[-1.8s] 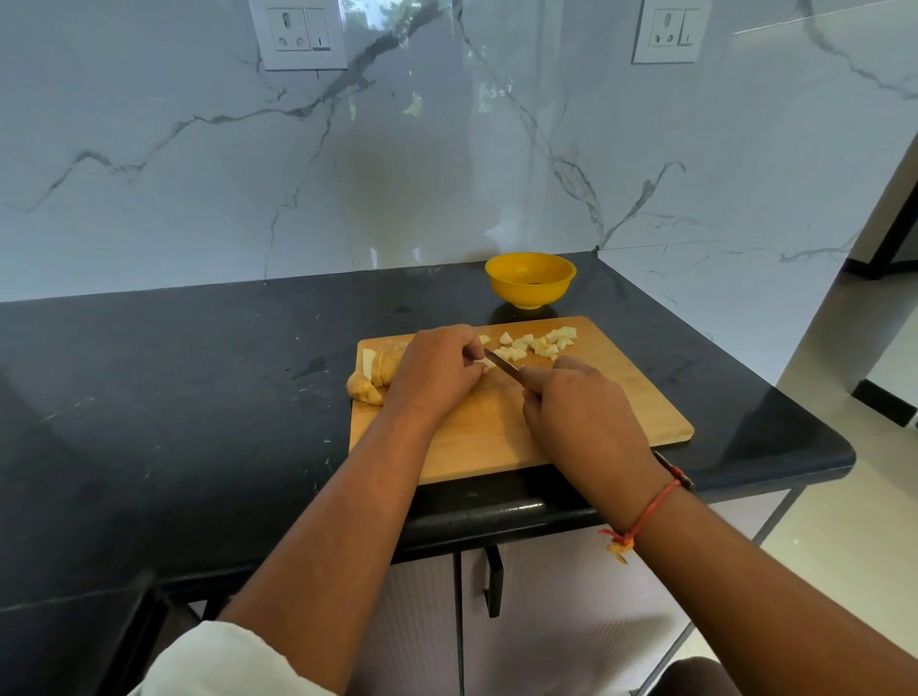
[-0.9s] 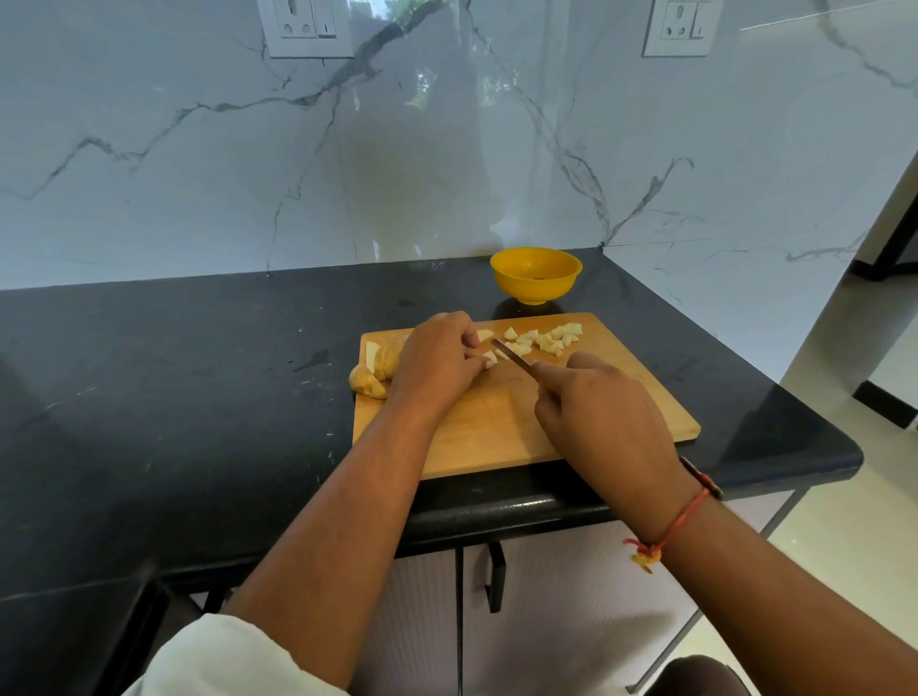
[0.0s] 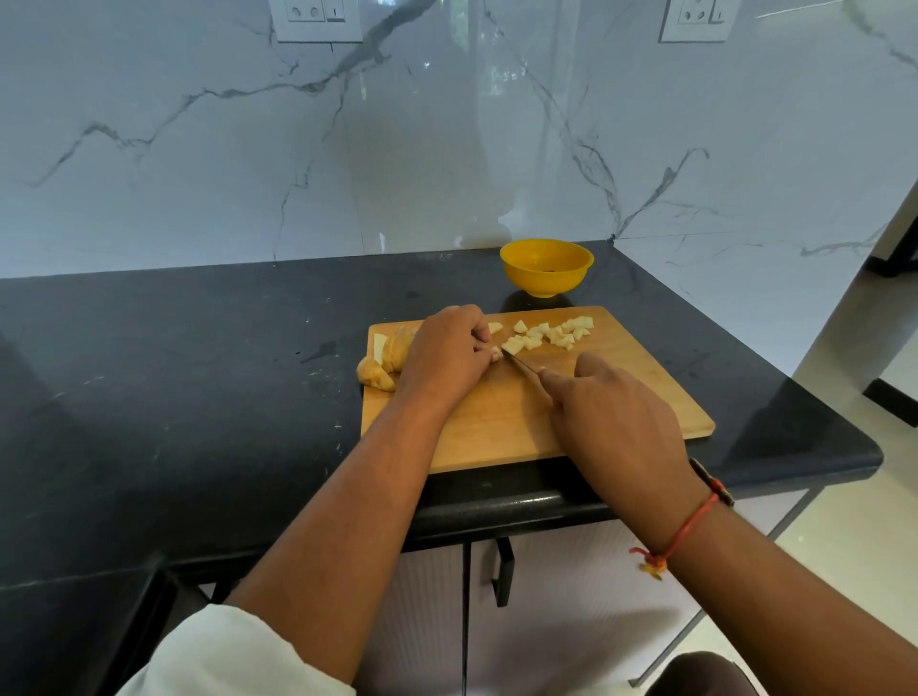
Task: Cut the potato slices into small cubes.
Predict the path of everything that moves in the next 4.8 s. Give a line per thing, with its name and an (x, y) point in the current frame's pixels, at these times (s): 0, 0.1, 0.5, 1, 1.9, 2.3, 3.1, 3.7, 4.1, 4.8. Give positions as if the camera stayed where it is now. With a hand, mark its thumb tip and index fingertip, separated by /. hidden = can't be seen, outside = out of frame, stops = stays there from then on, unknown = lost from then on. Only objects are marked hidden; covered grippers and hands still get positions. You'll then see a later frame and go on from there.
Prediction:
small knife with yellow handle: (531, 376) (536, 364) (525, 363) (510, 365) (543, 346) (554, 345) (553, 345) (559, 342) (546, 361) (525, 364)
pale potato strip: (493, 353) (495, 354) (493, 354) (490, 356) (502, 350) (515, 346) hidden hidden hidden hidden
long pale potato strip: (493, 327) (493, 327) (493, 327) (493, 327) (493, 327) (493, 327) (484, 331) (498, 351) stops
left hand: (496, 352)/(491, 343) (499, 351)/(495, 345) (492, 344)/(488, 353) (490, 344)/(485, 363) (500, 340)/(497, 342) (517, 343)/(507, 349) (488, 333)/(482, 331) (498, 347)/(496, 340) (508, 353)/(500, 358) (503, 353)/(501, 357)
right hand: (549, 388)/(533, 358) (556, 376)/(537, 345) (535, 367)/(521, 350) (519, 365)/(504, 350) (552, 355)/(549, 328) (564, 352)/(562, 326) (561, 351)/(557, 326) (566, 349)/(562, 326) (554, 371)/(544, 359) (541, 364)/(527, 365)

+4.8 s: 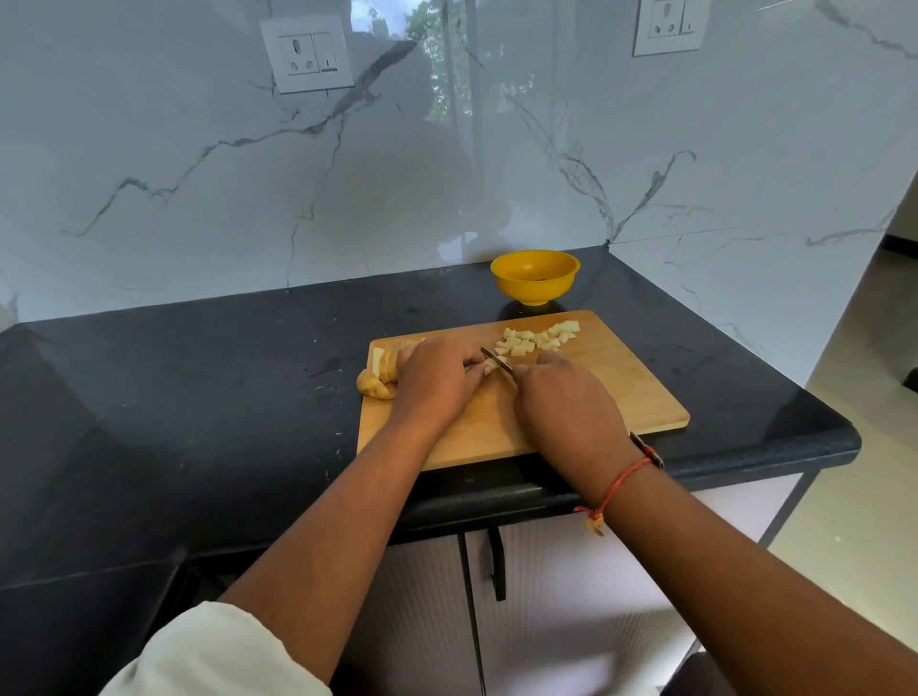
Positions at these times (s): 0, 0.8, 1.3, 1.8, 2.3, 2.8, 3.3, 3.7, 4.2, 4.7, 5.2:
small knife with yellow handle: (508, 369) (515, 373) (506, 373) (528, 367) (502, 375) (511, 386) (512, 371) (496, 371) (509, 387) (509, 371) (492, 378)
right hand: (521, 368)/(511, 369) (523, 376)/(516, 369) (512, 371)/(505, 369) (543, 378)/(527, 356) (508, 374)/(501, 371) (524, 397)/(510, 373) (520, 376)/(511, 370) (498, 369)/(494, 368) (514, 396)/(509, 390) (517, 376)/(507, 362) (498, 375)/(487, 370)

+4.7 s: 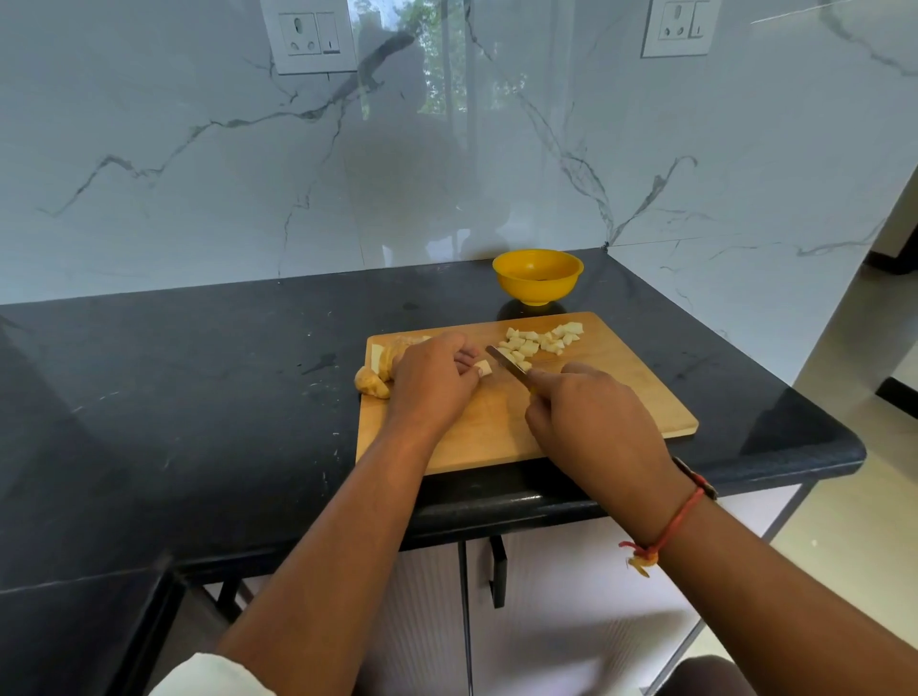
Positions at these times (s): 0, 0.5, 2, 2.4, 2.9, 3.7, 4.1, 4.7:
small knife with yellow handle: (518, 373) (498, 379) (506, 386) (503, 377) (493, 381) (506, 386) (530, 358) (517, 361)
left hand: (485, 367)/(482, 354) (484, 367)/(477, 356) (479, 366)/(476, 361) (473, 364)/(477, 358) (472, 366)/(471, 359) (439, 330)/(446, 318) (437, 331)/(439, 319) (407, 305)/(419, 304)
right hand: (527, 379)/(515, 363) (505, 377)/(492, 370) (519, 407)/(504, 373) (514, 384)/(501, 361) (497, 380)/(488, 372) (523, 393)/(506, 376) (555, 359)/(537, 348) (534, 364)/(529, 358)

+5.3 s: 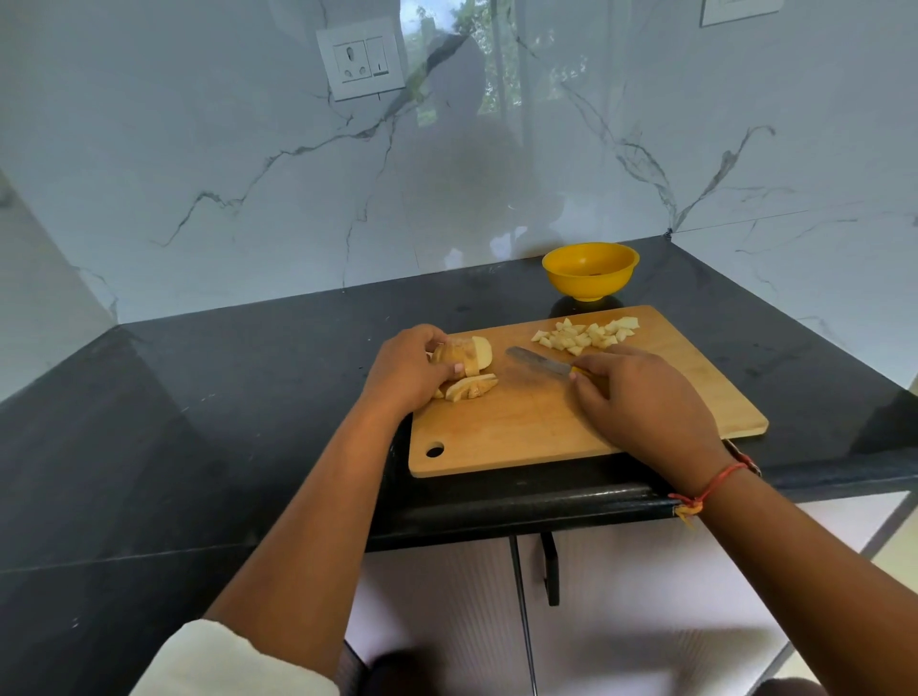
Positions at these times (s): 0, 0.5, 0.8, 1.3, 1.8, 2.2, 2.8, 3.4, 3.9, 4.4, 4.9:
small knife with yellow handle: (555, 367) (557, 368) (556, 366) (556, 367) (576, 350) (577, 354) (577, 354) (569, 368) (558, 368) (556, 365) (548, 365)
potato slice with skin: (422, 385) (422, 385) (422, 385) (418, 384) (527, 354) (536, 379) (537, 375) stops
left hand: (464, 363)/(448, 336) (457, 352)/(453, 335) (433, 339)/(443, 332) (427, 387)/(423, 368) (546, 375)/(528, 337) (542, 358)/(539, 352) (532, 376)/(534, 355) (545, 371)/(545, 362) (543, 373)/(543, 366) (545, 375)/(548, 368) (542, 377)/(541, 365)
right hand: (573, 368)/(568, 357) (573, 367)/(569, 358) (575, 368)/(568, 362) (574, 369)/(569, 366) (592, 352)/(589, 345) (594, 353)/(591, 352) (588, 353)/(587, 352) (579, 367)/(570, 358) (567, 372)/(560, 367) (563, 372)/(559, 371) (545, 368)/(550, 381)

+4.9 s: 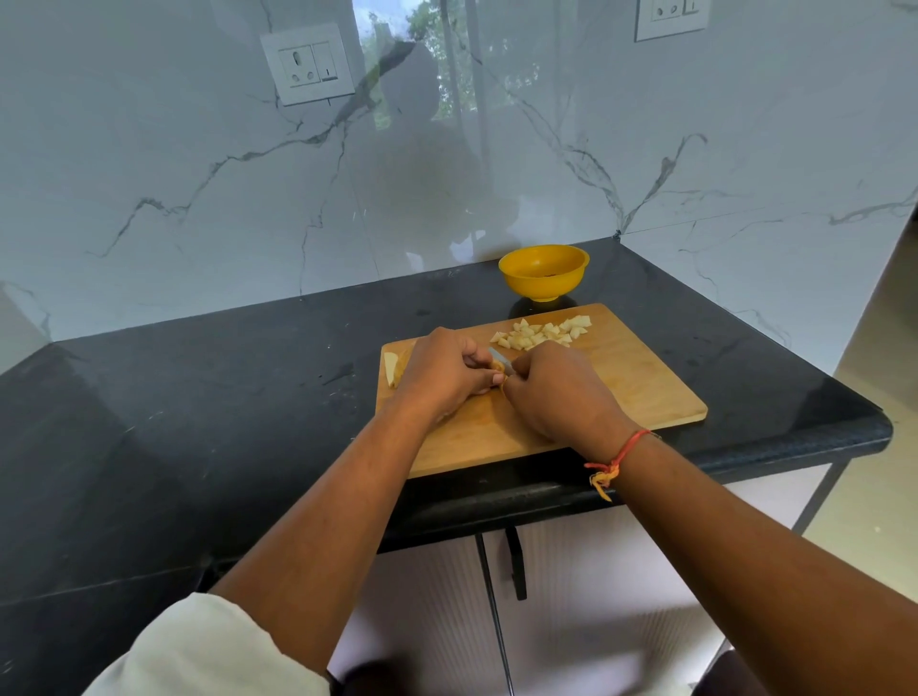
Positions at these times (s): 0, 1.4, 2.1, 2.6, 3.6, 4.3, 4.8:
small knife with yellow handle: (505, 364) (513, 379) (512, 385) (514, 393) (541, 369) (538, 354) (545, 351)
left hand: (500, 376)/(499, 365) (494, 365)/(490, 360) (494, 366)/(486, 364) (490, 367)/(485, 365) (495, 385)/(495, 377) (472, 374)/(503, 379) (509, 362)/(520, 360)
right hand: (502, 367)/(508, 380) (514, 385)/(511, 395) (520, 396)/(521, 407) (531, 440)/(520, 412) (549, 376)/(537, 357) (545, 364)/(541, 348) (548, 359)/(546, 351)

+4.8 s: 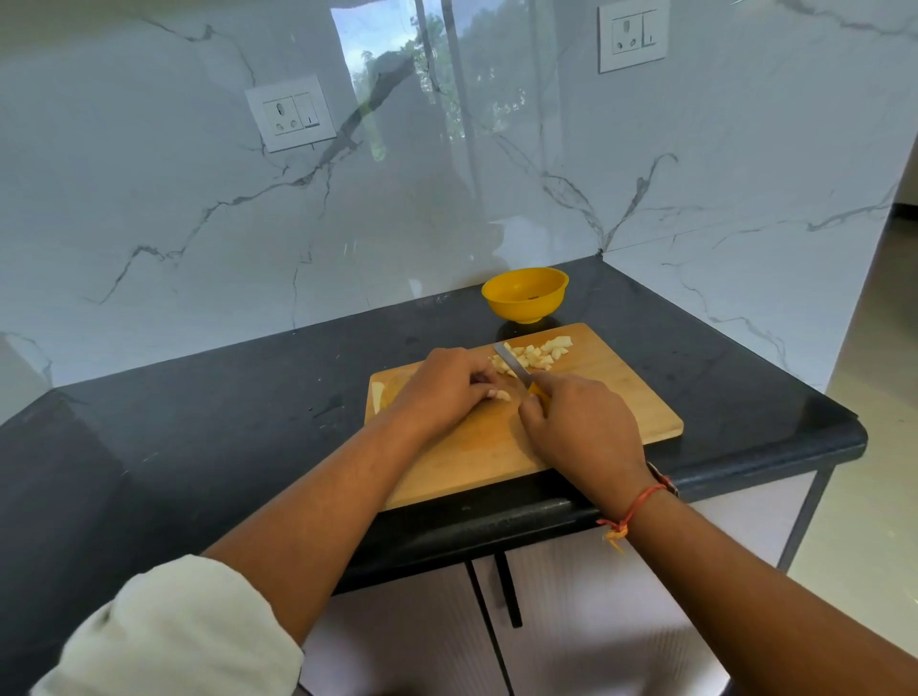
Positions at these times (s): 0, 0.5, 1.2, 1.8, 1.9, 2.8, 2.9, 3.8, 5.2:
small knife with yellow handle: (524, 375) (511, 391) (500, 391) (520, 396) (525, 394) (496, 394) (504, 400) (489, 393) (485, 394)
potato slice with skin: (496, 393) (490, 388) (491, 388) (488, 388) (487, 388) (481, 391) stops
left hand: (492, 386)/(503, 384) (491, 384)/(494, 383) (490, 385)/(491, 385) (493, 382)/(494, 381) (492, 382)/(491, 378) (478, 379)/(481, 383) (478, 379)/(482, 382) (467, 380)/(465, 372) (462, 380)/(462, 372)
right hand: (526, 383)/(526, 375) (517, 397)/(508, 384) (519, 410)/(506, 391) (544, 417)/(521, 377) (538, 406)/(522, 372) (519, 416)/(501, 387) (528, 434)/(503, 383) (501, 403)/(490, 389) (495, 400)/(486, 394)

